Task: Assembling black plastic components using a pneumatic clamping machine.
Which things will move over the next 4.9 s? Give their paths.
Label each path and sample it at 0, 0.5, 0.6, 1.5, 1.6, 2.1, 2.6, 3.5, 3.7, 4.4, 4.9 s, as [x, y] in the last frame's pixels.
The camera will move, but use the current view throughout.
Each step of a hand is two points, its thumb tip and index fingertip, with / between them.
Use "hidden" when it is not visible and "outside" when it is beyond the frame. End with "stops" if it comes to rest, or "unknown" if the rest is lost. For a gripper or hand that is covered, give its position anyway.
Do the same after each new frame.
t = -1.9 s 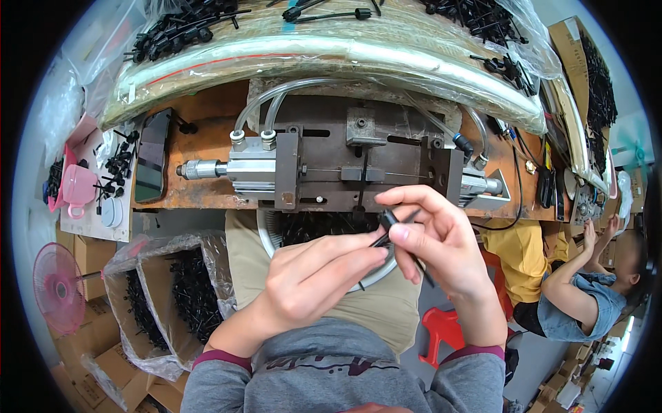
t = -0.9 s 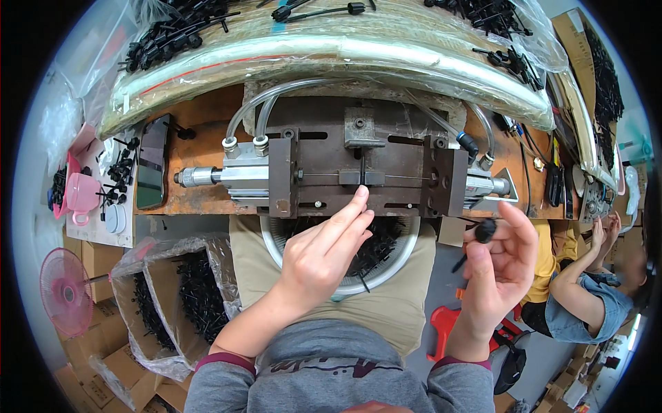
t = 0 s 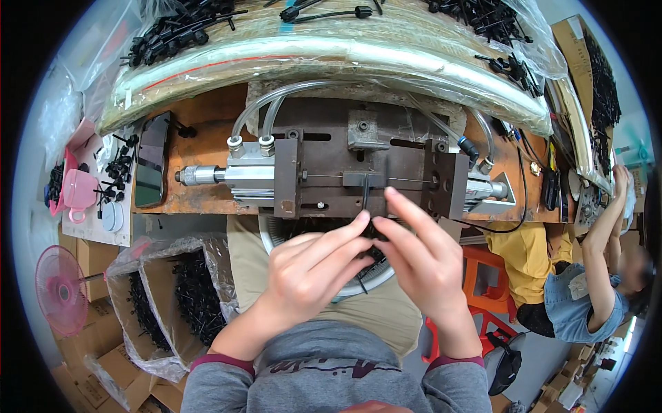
black plastic stem with cap: [403, 188] [367, 166] [368, 164] hidden hidden hidden hidden hidden hidden hidden hidden
bunch of black plastic stems: hidden hidden hidden outside outside [407, 207] [478, 232] [432, 231] [437, 230] [466, 257] [433, 253]
black plastic stem with cap: hidden hidden hidden hidden hidden [374, 236] [367, 170] hidden hidden hidden hidden
black plastic stem with cap: hidden hidden hidden hidden hidden hidden hidden [405, 255] [401, 254] [365, 169] [365, 205]
black plastic stem with cap: hidden hidden hidden hidden hidden hidden hidden hidden hidden [439, 240] [413, 267]
left hand: [361, 258]/[359, 240] [348, 304]/[346, 292] [349, 304]/[350, 292] [358, 330]/[366, 295] [360, 329]/[367, 295] [358, 277]/[365, 254] [363, 236]/[367, 214] [377, 302]/[389, 285] [370, 308]/[380, 289] [367, 235]/[364, 218] [377, 312]/[394, 293]
right hand: [385, 242]/[384, 220] [364, 236]/[366, 216] [365, 234]/[365, 212] outside outside [393, 204]/[373, 190] [456, 236]/[453, 228] [437, 220]/[404, 226] [423, 229]/[404, 220] [456, 253]/[475, 250] [432, 237]/[417, 238]

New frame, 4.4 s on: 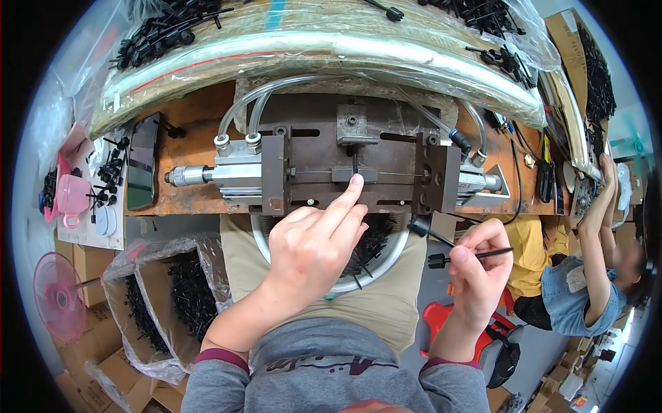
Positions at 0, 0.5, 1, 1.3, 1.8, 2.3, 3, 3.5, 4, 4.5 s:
bunch of black plastic stems: [460, 251] [426, 247] [427, 231] [428, 237] [399, 230] [357, 160] hidden hidden hidden hidden
black plastic stem with cap: [356, 163] [356, 200] hidden hidden hidden hidden hidden hidden hidden hidden
black plastic stem with cap: [432, 233] [406, 262] [355, 169] [355, 161] [356, 195] hidden hidden hidden hidden hidden
left hand: [359, 230]/[355, 213] [371, 308]/[388, 289] [348, 238]/[354, 218] [349, 232]/[353, 211] [364, 285]/[377, 265] [354, 230]/[355, 210] [378, 276]/[368, 271] [353, 269]/[353, 242] [320, 276]/[320, 259] [310, 285]/[314, 268]
right hand: [450, 247]/[469, 243] [425, 231]/[410, 232] [421, 238]/[417, 214] [418, 243]/[417, 236] [389, 244]/[391, 238] [399, 250]/[398, 238] [382, 263]/[386, 260] [368, 271]/[370, 266] [349, 271]/[343, 255] [344, 270]/[341, 245]

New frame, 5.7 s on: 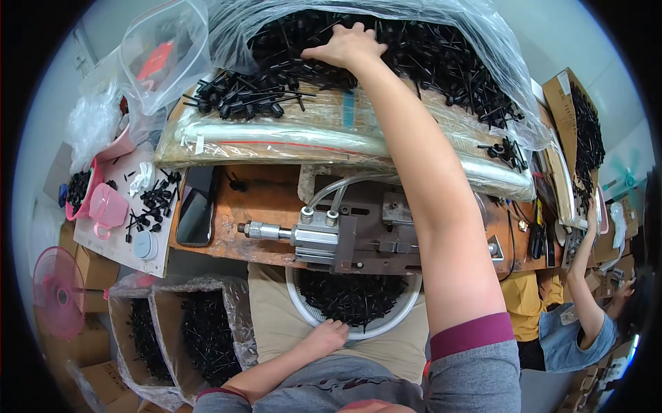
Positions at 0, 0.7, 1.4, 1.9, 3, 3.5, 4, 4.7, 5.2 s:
black plastic stem with cap: hidden hidden hidden [413, 107] [396, 256] [391, 233] [391, 239] hidden hidden
black plastic stem with cap: hidden hidden hidden hidden [412, 282] [419, 300] [416, 299] [414, 304] [412, 310]
left hand: [340, 341]/[339, 338] [329, 338]/[335, 330] [337, 338]/[338, 332] [341, 338]/[342, 331] [390, 300]/[394, 286] [386, 285]/[388, 270] [388, 292]/[391, 276] [388, 351]/[398, 336] [388, 351]/[397, 337]
right hand: [302, 59]/[336, 33] [346, 81]/[349, 69] [437, 95]/[431, 82] [415, 117]/[413, 97] [405, 290]/[398, 272] [408, 298]/[405, 284] [407, 296]/[411, 303] [437, 275]/[418, 282] [430, 285]/[409, 294]

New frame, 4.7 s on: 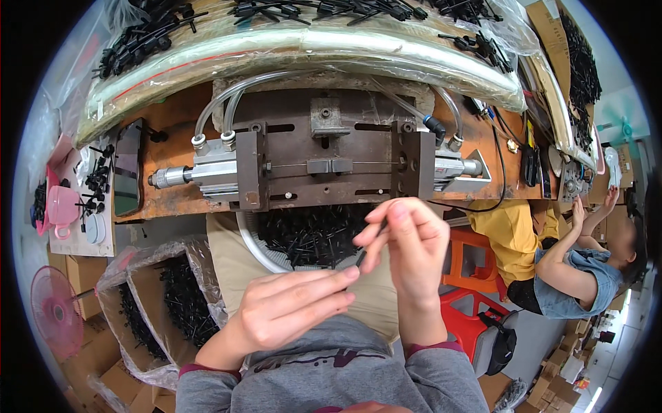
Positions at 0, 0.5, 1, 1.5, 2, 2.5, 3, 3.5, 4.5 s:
black plastic stem with cap: [368, 248] [365, 256] [361, 260] [349, 236] [336, 150] [336, 149] [333, 153] hidden hidden
left hand: [341, 310]/[349, 292] [342, 310]/[348, 293] [335, 308]/[343, 293] [332, 288]/[337, 268] [337, 221]/[338, 203] [332, 219]/[334, 205] [333, 224]/[334, 209] [345, 294]/[347, 274] [361, 314]/[374, 268]
right hand: [396, 205]/[371, 216] [386, 220]/[358, 233] [382, 228]/[354, 240] [347, 238]/[338, 235] [359, 13]/outside outside outside outside outside

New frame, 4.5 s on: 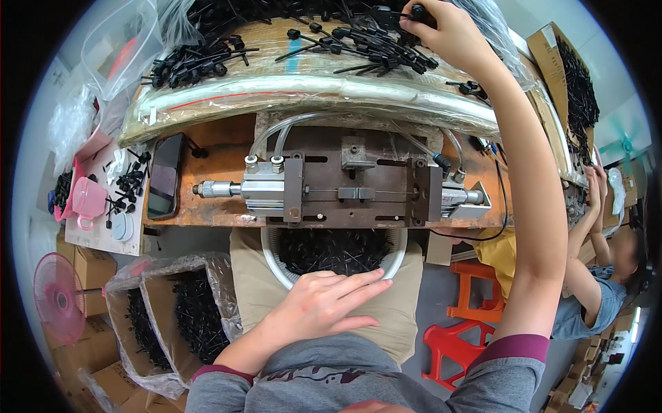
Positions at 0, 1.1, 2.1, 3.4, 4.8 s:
bunch of black plastic stems: [414, 13] [408, 114] [436, 187] [443, 226] [386, 227]
left hand: [374, 323]/[387, 281] [360, 199]/[336, 133] [352, 251]/[350, 235] [349, 245]/[353, 231] [363, 279]/[370, 257]
right hand: [409, 25]/[413, 19] [440, 92]/[424, 97] [442, 183]/[436, 172] [438, 230]/[442, 215] [389, 250]/[387, 228]

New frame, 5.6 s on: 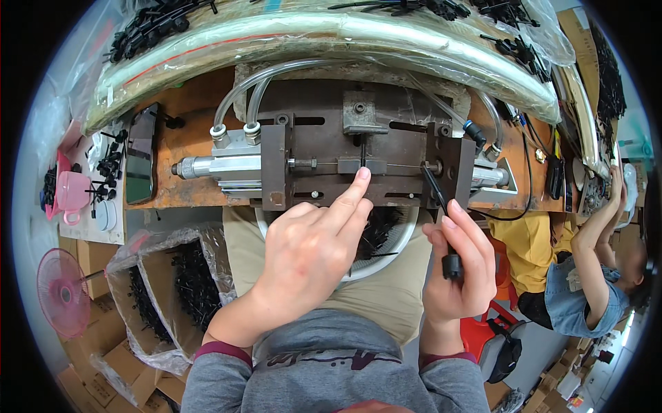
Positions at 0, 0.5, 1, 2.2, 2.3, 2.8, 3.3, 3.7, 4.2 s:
bunch of black plastic stems: [443, 222] [411, 196] [444, 223] [366, 150] [364, 151] [363, 151] hidden hidden hidden
black plastic stem with cap: hidden [370, 193] [362, 153] hidden hidden hidden hidden hidden hidden
bunch of black plastic stems: hidden hidden hidden hidden hidden outside outside outside [411, 181]
left hand: [356, 230]/[361, 208] [364, 258]/[371, 233] [356, 227]/[361, 205] [356, 223]/[361, 206] [354, 223]/[359, 206] [354, 221]/[359, 206] [354, 239]/[362, 221] [384, 280]/[387, 238] [384, 203]/[379, 147]
right hand: [434, 229]/[442, 216] [414, 233]/[420, 214] [436, 238]/[459, 207] outside outside outside outside unknown

